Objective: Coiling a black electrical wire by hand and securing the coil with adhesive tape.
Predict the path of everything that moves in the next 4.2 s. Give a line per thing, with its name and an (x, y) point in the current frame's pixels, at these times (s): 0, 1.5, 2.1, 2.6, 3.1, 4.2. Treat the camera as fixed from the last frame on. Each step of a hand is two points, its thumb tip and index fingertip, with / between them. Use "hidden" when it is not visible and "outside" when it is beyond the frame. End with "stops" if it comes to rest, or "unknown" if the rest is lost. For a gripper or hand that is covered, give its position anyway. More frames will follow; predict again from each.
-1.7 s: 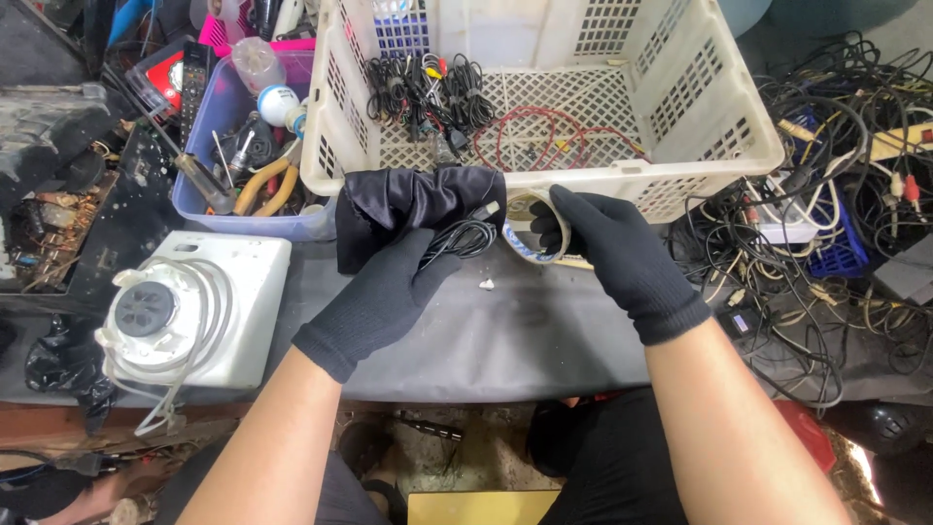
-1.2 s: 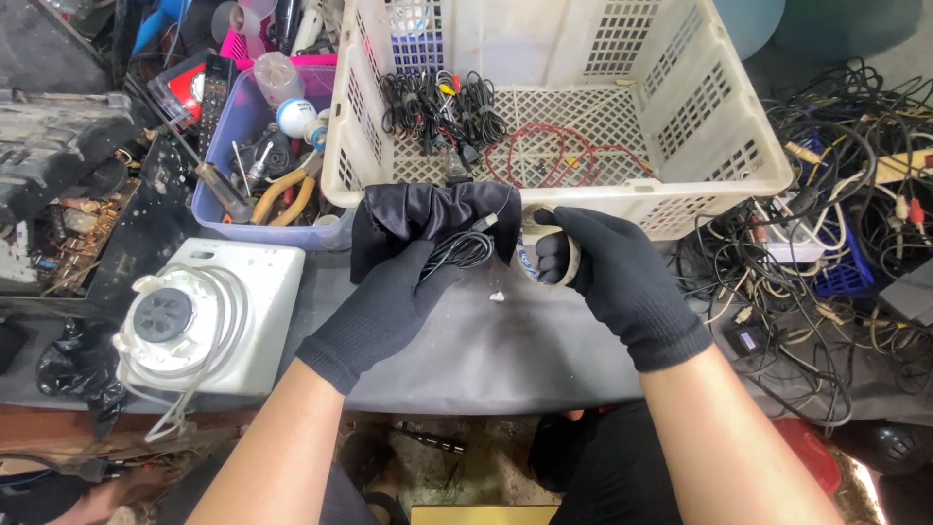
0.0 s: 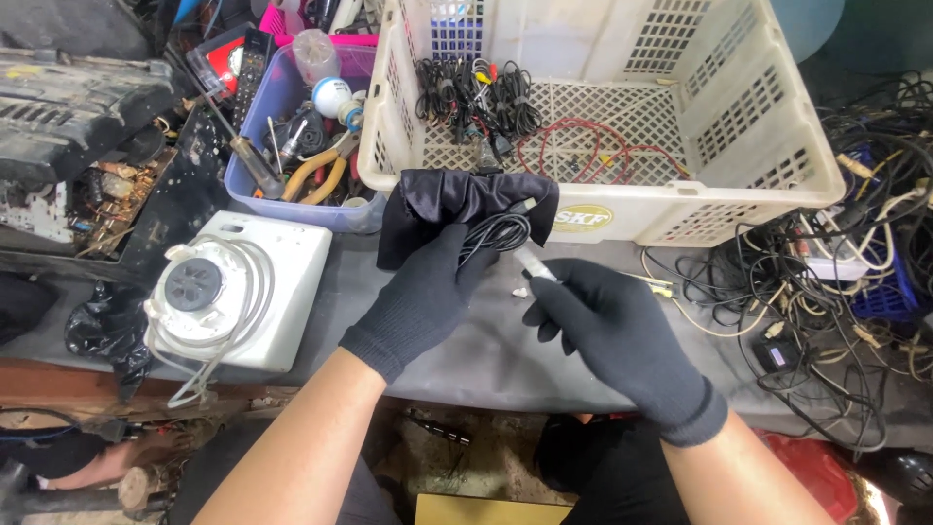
coiled black wire: (491, 238) (511, 248) (518, 247) (526, 252) (526, 258) (516, 273)
thin roll of clear tape: (538, 273) hidden hidden hidden hidden (502, 315)
left hand: (493, 256)/(477, 237) (518, 282)/(513, 282) (512, 273)/(511, 290) (505, 257)/(507, 282) (504, 262)/(487, 280) (494, 299)/(513, 280)
right hand: (537, 285)/(530, 277) (518, 272)/(519, 283) (518, 272)/(516, 285) (524, 271)/(524, 288) (526, 274)/(530, 283) (527, 299)/(527, 238)

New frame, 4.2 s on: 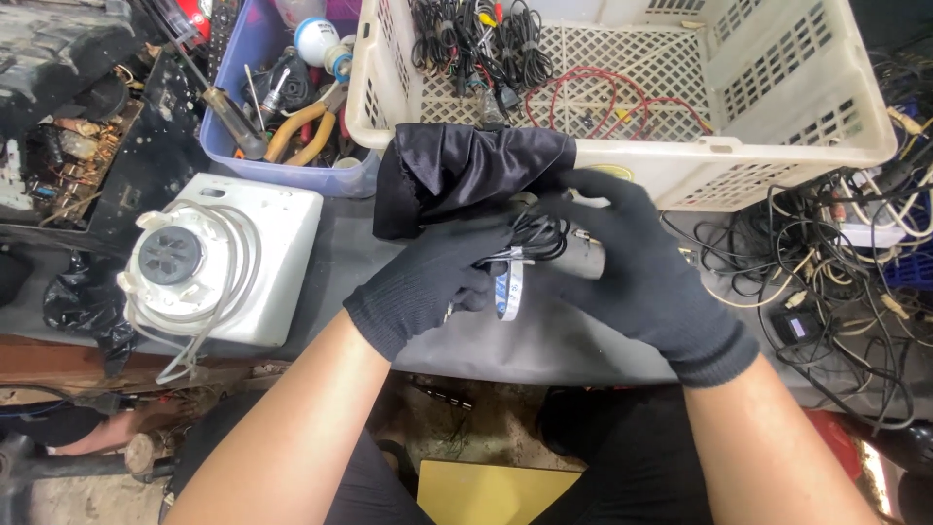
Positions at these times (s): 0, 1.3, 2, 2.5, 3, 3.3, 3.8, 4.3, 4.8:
coiled black wire: (525, 244) (535, 227) (579, 204) (574, 210) (554, 219) (553, 223) (559, 219) (553, 220) (545, 226)
thin roll of clear tape: (509, 289) (529, 288) (567, 240) (560, 242) (551, 249) (537, 283) (537, 281) (531, 294) (527, 300)
left hand: (501, 272)/(522, 251) (561, 238)/(540, 212) (574, 259)/(569, 266) (558, 250)/(548, 276) (555, 245)/(530, 289) (565, 246)/(543, 296) (563, 241)/(551, 240) (557, 247)/(552, 241) (555, 249)/(555, 242)
right hand: (539, 274)/(541, 205) (551, 242)/(535, 186) (597, 222)/(597, 173) (586, 232)/(586, 181) (563, 238)/(565, 190) (560, 241)/(563, 195) (561, 238)/(566, 191) (551, 239)/(556, 192) (561, 250)/(548, 211)

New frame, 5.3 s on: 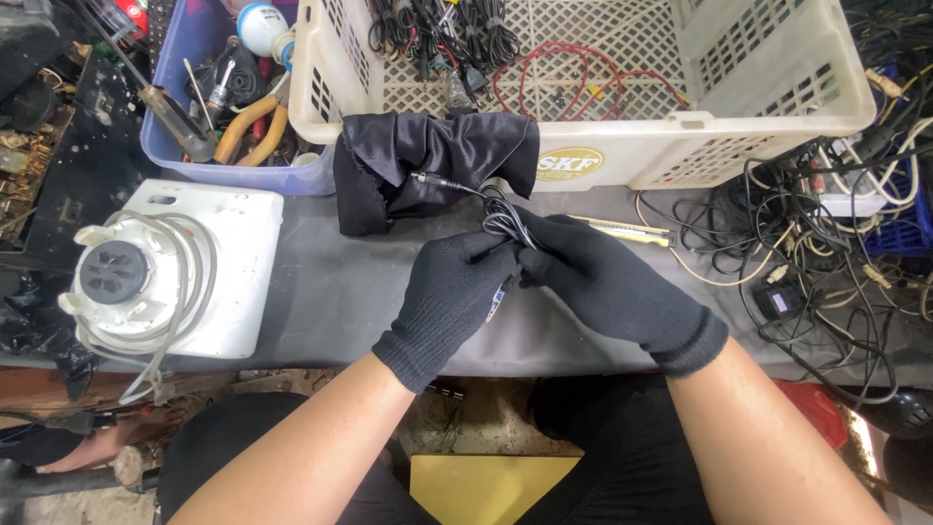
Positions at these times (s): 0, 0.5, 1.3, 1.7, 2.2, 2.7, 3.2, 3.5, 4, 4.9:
coiled black wire: (509, 223) (520, 219) (530, 238) (532, 237) (530, 235) (518, 230) (509, 215) (500, 211) (498, 216) (505, 221)
thin roll of clear tape: (497, 299) hidden hidden hidden hidden hidden (494, 277) (490, 271) (491, 274) (493, 280)
left hand: (519, 247)/(522, 246) (524, 246)/(520, 243) (527, 246)/(528, 245) (533, 247)/(531, 247) (536, 239)/(526, 240) (537, 240)/(523, 240) (518, 231)/(513, 227) (516, 229)/(512, 235) (517, 234)/(518, 206) (510, 242)/(516, 263)
right hand: (502, 259)/(488, 226) (538, 236)/(516, 227) (546, 239)/(526, 252) (545, 229)/(536, 258) (538, 223)/(531, 249) (537, 221)/(543, 236) (542, 235)/(522, 193) (537, 234)/(516, 192) (526, 248)/(513, 196) (527, 241)/(510, 208)

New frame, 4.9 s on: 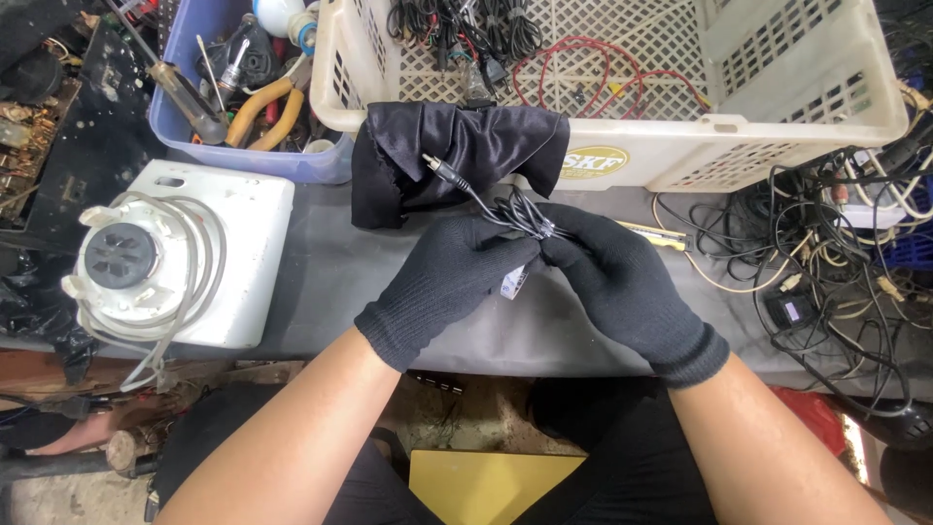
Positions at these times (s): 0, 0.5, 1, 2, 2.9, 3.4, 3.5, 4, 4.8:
coiled black wire: (529, 220) (527, 227) (534, 229) (537, 223) (540, 240) (533, 235) (534, 233) (531, 225) (537, 212)
thin roll of clear tape: (513, 280) (508, 281) (510, 280) (515, 280) hidden hidden hidden (523, 269) (527, 257)
left hand: (533, 242)/(536, 263) (534, 240)/(538, 247) (540, 236)/(541, 236) (555, 240)/(549, 236) (553, 249)/(546, 261) (532, 244)/(522, 256) (540, 244)/(543, 234) (524, 233)/(537, 206) (529, 232)/(538, 233)
right hand: (552, 241)/(534, 207) (540, 244)/(530, 216) (520, 258)/(521, 217) (557, 245)/(532, 226) (554, 225)/(537, 244) (542, 260)/(525, 215) (546, 261)/(532, 205) (537, 240)/(532, 216) (554, 232)/(537, 206)

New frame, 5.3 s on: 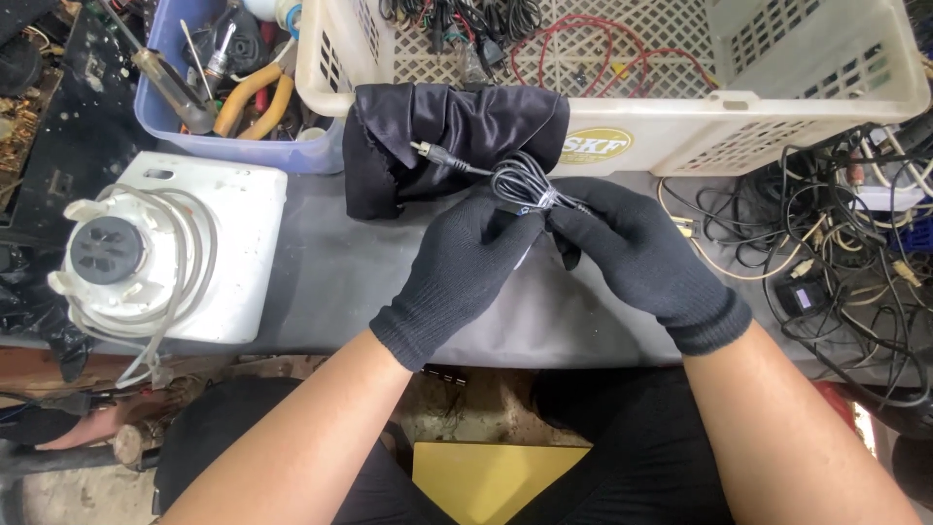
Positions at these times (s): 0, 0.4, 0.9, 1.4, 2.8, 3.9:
coiled black wire: (532, 188) (534, 190) (536, 191) (540, 196) (538, 205) (527, 215)
thin roll of clear tape: (523, 245) (529, 221) (530, 220) (526, 219) (526, 264) hidden
left hand: (535, 212)/(537, 216) (537, 219)/(538, 225) (536, 219)/(542, 217) (539, 216)/(536, 216) (548, 227)/(533, 258) (525, 232)/(514, 264)
right hand: (554, 206)/(558, 244) (554, 208)/(556, 245) (557, 205)/(564, 248) (569, 213)/(542, 217) (560, 237)/(537, 194) (546, 238)/(530, 242)

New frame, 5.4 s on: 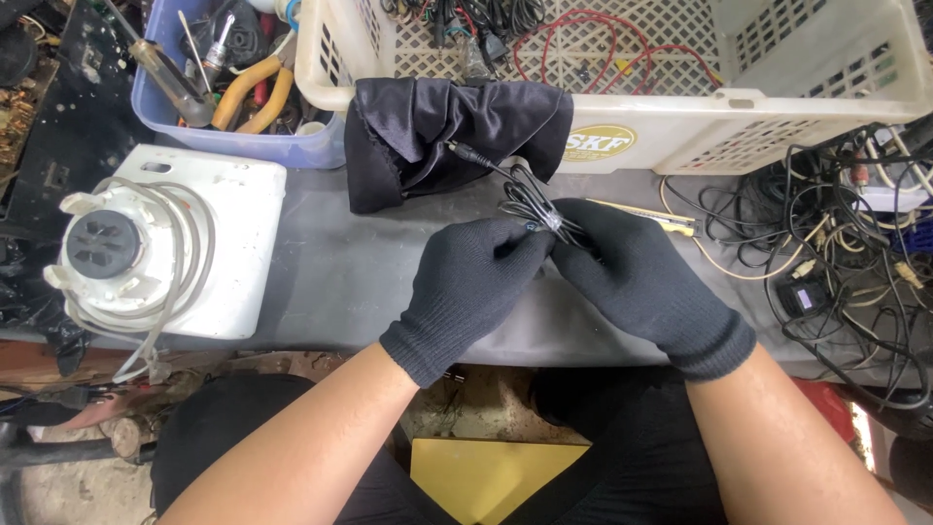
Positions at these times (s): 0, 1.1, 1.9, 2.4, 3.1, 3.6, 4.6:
coiled black wire: (539, 210) (539, 205) (534, 205) (527, 203) (573, 182) (577, 217) (711, 77)
thin roll of clear tape: (531, 230) hidden (525, 238) (541, 233) (568, 226) (586, 256) (689, 195)
left hand: (543, 235)/(529, 271) (544, 217)/(550, 229) (544, 223)/(543, 228) (533, 228)/(535, 241) (539, 210)/(512, 202) (566, 237)/(585, 177) (684, 78)/outside
right hand: (560, 241)/(544, 243) (556, 244)/(537, 217) (549, 218)/(553, 196) (539, 214)/(537, 210) (600, 187)/(589, 170) (583, 222)/(572, 184) (677, 152)/(653, 201)

